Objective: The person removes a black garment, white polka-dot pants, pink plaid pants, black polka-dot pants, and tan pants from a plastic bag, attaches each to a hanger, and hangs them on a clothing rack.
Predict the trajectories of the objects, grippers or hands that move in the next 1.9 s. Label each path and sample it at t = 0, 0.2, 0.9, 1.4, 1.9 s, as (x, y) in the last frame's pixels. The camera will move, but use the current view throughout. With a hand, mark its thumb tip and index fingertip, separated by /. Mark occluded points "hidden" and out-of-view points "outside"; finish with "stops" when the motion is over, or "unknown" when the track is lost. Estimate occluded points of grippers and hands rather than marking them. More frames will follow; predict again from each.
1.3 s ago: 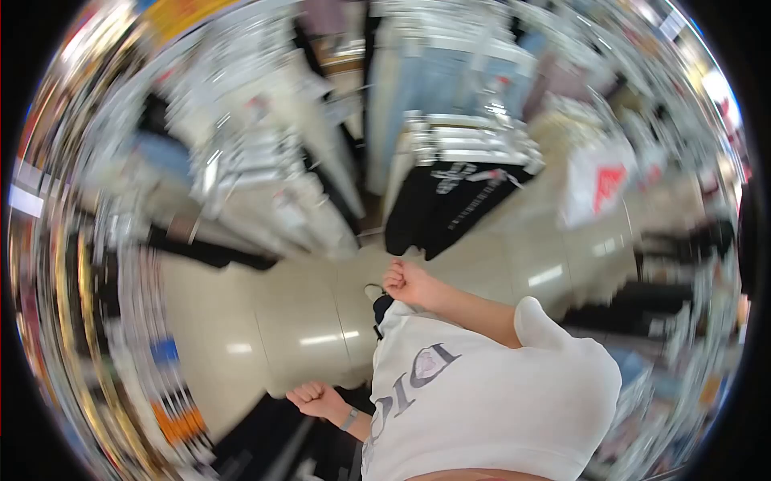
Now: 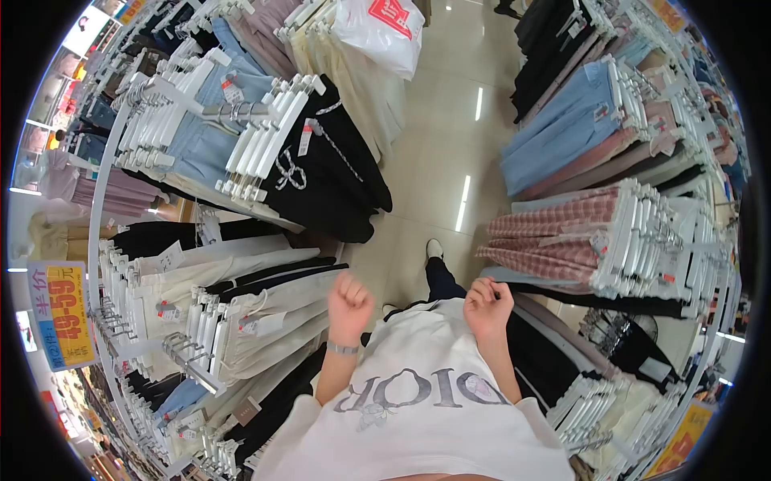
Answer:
left hand: (345, 280)/(339, 292) (410, 217)/(399, 218) (401, 134)/(400, 138) (425, 17)/(422, 19) outside
right hand: (493, 283)/(495, 286) (525, 248)/(525, 252) (524, 152)/(528, 157) (534, 52)/(537, 56) (509, 24)/(514, 25)

